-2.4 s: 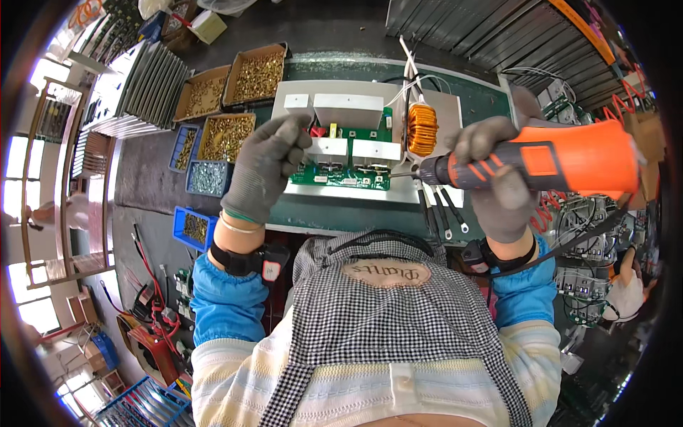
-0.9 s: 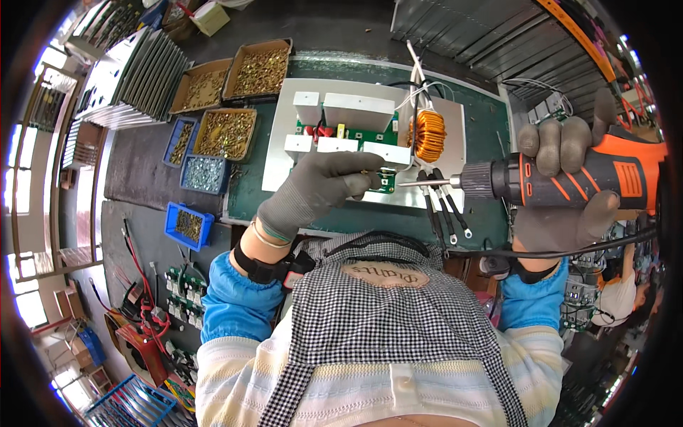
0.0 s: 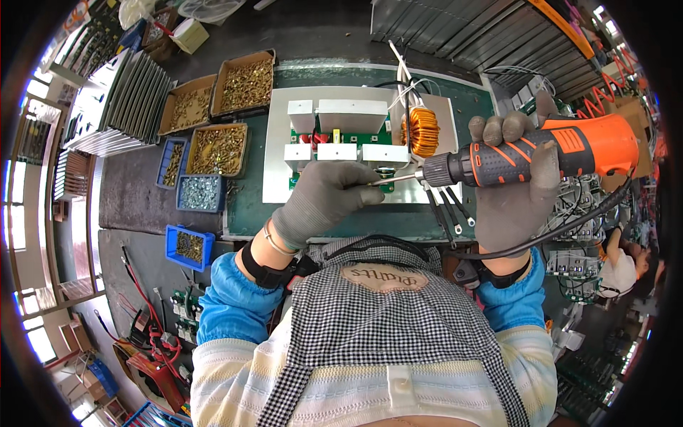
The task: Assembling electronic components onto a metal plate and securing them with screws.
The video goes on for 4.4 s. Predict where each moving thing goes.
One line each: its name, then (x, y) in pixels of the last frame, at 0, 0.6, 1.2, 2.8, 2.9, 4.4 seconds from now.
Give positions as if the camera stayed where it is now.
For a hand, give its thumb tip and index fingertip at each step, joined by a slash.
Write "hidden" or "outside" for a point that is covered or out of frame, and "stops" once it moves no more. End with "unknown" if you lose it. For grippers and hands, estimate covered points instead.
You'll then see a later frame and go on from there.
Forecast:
orange and grey electric screwdriver: (537, 155) (452, 156) (415, 135) (497, 134) (506, 131) (481, 114)
small brass screw: (369, 185) (325, 189) hidden hidden hidden hidden
left hand: (371, 198)/(371, 182) (300, 206)/(313, 198) (298, 207)/(314, 191) (319, 171)/(317, 151) (312, 167)/(311, 145) (265, 110)/(281, 110)
right hand: (546, 151)/(535, 90) (405, 164)/(414, 143) (336, 177)/(352, 111) (483, 113)/(503, 59) (488, 107)/(509, 55) (429, 114)/(467, 81)

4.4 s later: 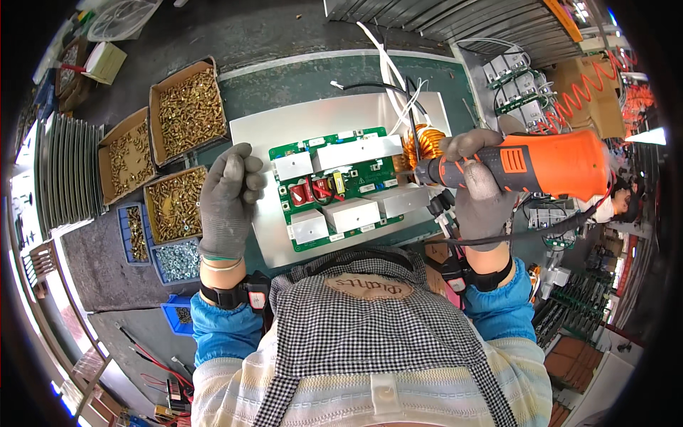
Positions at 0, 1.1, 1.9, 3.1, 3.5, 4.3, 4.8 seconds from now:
orange and grey electric screwdriver: (518, 165) (564, 252) (554, 200) (483, 148) (551, 279) (520, 250) (415, 262)
small brass screw: hidden (342, 202) (334, 190) hidden hidden hidden hidden
left hand: (231, 158)/(248, 147) (339, 217)/(340, 198) (333, 206)/(326, 176) (225, 193)/(230, 180) (301, 246)/(301, 224) (311, 251)/(299, 215) (266, 253)/(247, 225)
right hand: (461, 162)/(498, 113) (597, 299)/(613, 151) (587, 203)/(577, 117) (412, 173)/(420, 143) (590, 337)/(610, 173) (536, 261)/(539, 149) (353, 297)/(349, 172)

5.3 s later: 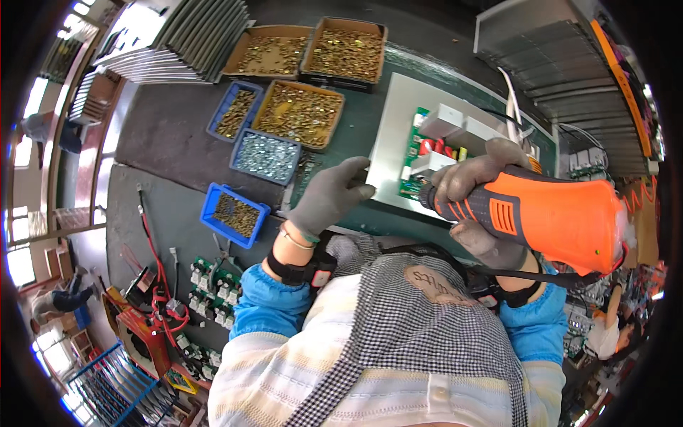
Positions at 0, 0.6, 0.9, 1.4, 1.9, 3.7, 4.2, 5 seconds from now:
orange and grey electric screwdriver: (523, 213) (535, 198) (617, 221) (640, 213) (656, 206) (608, 130) (597, 139) (585, 129)
left hand: (371, 191)/(367, 163) (250, 122)/(240, 113) (234, 215)/(226, 207) (233, 211)/(227, 206) (223, 215)/(217, 213) (416, 69)/(415, 63) (407, 74)/(415, 74) (405, 84)/(414, 85)
right hand: (451, 235)/(485, 133) (467, 235)/(486, 122) (641, 252)/(633, 200) unknown

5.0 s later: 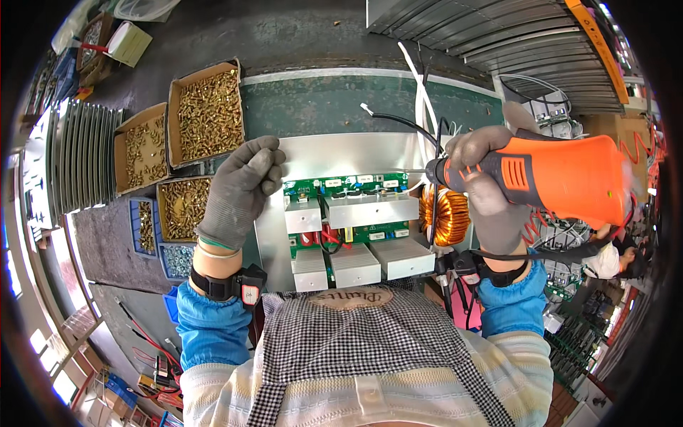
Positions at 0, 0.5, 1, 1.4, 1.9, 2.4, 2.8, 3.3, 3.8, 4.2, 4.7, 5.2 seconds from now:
orange and grey electric screwdriver: (534, 174) (548, 193) (536, 151) (577, 172) (554, 198) (535, 155) (504, 156) (483, 136) (541, 150) (484, 180) (481, 151) (466, 112)
small brass screw: hidden hidden hidden (279, 160) (308, 189) (307, 172) (326, 191) hidden hidden hidden hidden hidden
left hand: (262, 154)/(276, 143) (264, 156)/(278, 142) (265, 155)/(277, 142) (278, 169)/(281, 150) (305, 204)/(308, 180) (304, 187)/(297, 154) (252, 174)/(259, 156) (238, 162)/(264, 152) (277, 184)/(286, 169) (294, 199)/(295, 185) (294, 194)/(293, 181) (292, 189)/(284, 166)
right hand: (471, 173)/(478, 129) (492, 196)/(523, 115) (466, 171)/(496, 91) (646, 224)/(621, 136) (631, 237)/(581, 59) (593, 157)/(542, 49) (441, 171)/(466, 67) (374, 178)/(398, 76) (657, 217)/(555, 8) (559, 235)/(449, 5) (557, 162)/(472, 4) (488, 88)/(445, 13)

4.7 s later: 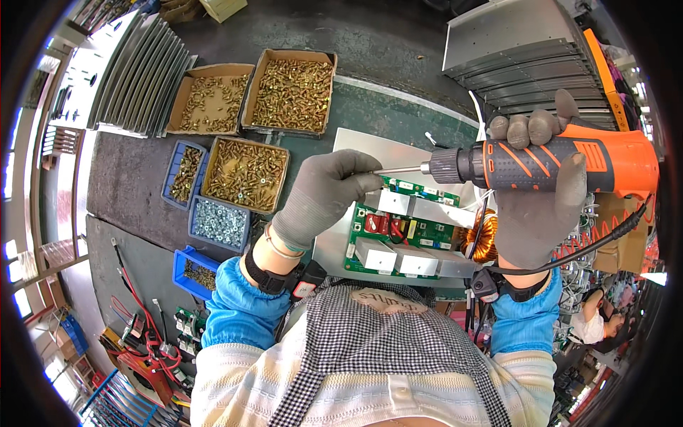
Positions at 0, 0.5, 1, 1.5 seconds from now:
orange and grey electric screwdriver: (553, 164) (542, 146) (506, 142) (481, 122)
left hand: (377, 182)/(376, 173) (374, 178)/(369, 158) (342, 186)/(340, 172) (334, 178)/(337, 167)
right hand: (589, 166)/(559, 91) (561, 134)/(539, 87) (458, 149)/(483, 86) (392, 166)/(414, 82)

